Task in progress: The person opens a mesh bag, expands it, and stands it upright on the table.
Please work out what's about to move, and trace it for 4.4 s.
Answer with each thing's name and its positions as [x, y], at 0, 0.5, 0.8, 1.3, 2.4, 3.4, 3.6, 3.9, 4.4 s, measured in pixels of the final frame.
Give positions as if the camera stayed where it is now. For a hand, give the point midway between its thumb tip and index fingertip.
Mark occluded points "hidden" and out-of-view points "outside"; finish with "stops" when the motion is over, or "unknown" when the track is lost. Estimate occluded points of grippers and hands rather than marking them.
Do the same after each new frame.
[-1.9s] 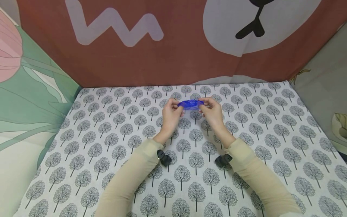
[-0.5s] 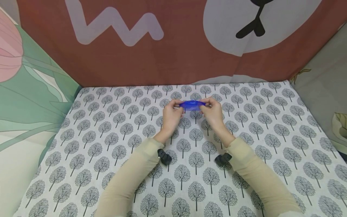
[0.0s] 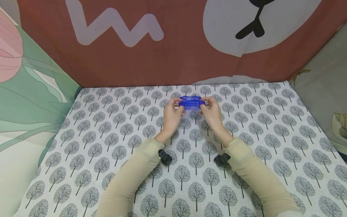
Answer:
blue mesh drawstring bag: [191, 103] [192, 99] [193, 97] [194, 97] [193, 96] [195, 94] [195, 94] [194, 94] [193, 92]
left hand: [184, 104] [185, 101] [185, 101] [185, 101] [184, 99] [186, 101] [186, 100] [185, 101] [183, 95]

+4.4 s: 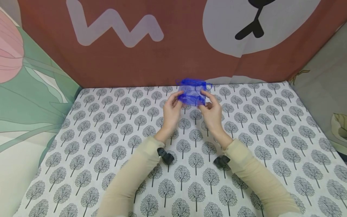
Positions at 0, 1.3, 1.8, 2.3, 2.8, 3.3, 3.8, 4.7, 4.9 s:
blue mesh drawstring bag: [192, 92] [193, 92] [189, 95] [186, 96] [188, 99] [190, 101] [193, 102] stops
left hand: [183, 96] [181, 94] [182, 96] [181, 99] [185, 101] [188, 104] [190, 105] [187, 105] [187, 104]

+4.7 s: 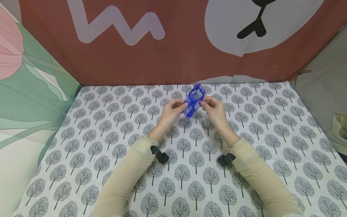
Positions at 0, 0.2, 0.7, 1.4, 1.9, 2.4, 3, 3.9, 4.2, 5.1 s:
blue mesh drawstring bag: [194, 101] [195, 101] [195, 100] [192, 104] [189, 105] [186, 109] [192, 108] [192, 106] stops
right hand: [203, 101] [204, 101] [205, 101] [202, 102] [198, 104] [194, 110] [196, 106] [198, 107] [199, 107] [200, 106]

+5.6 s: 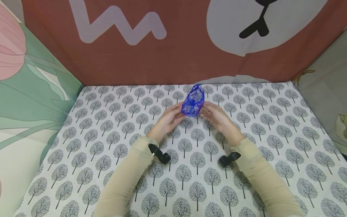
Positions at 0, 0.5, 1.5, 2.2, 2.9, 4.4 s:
right hand: [203, 104] [206, 97] [210, 98] [210, 96] [203, 106] [203, 107]

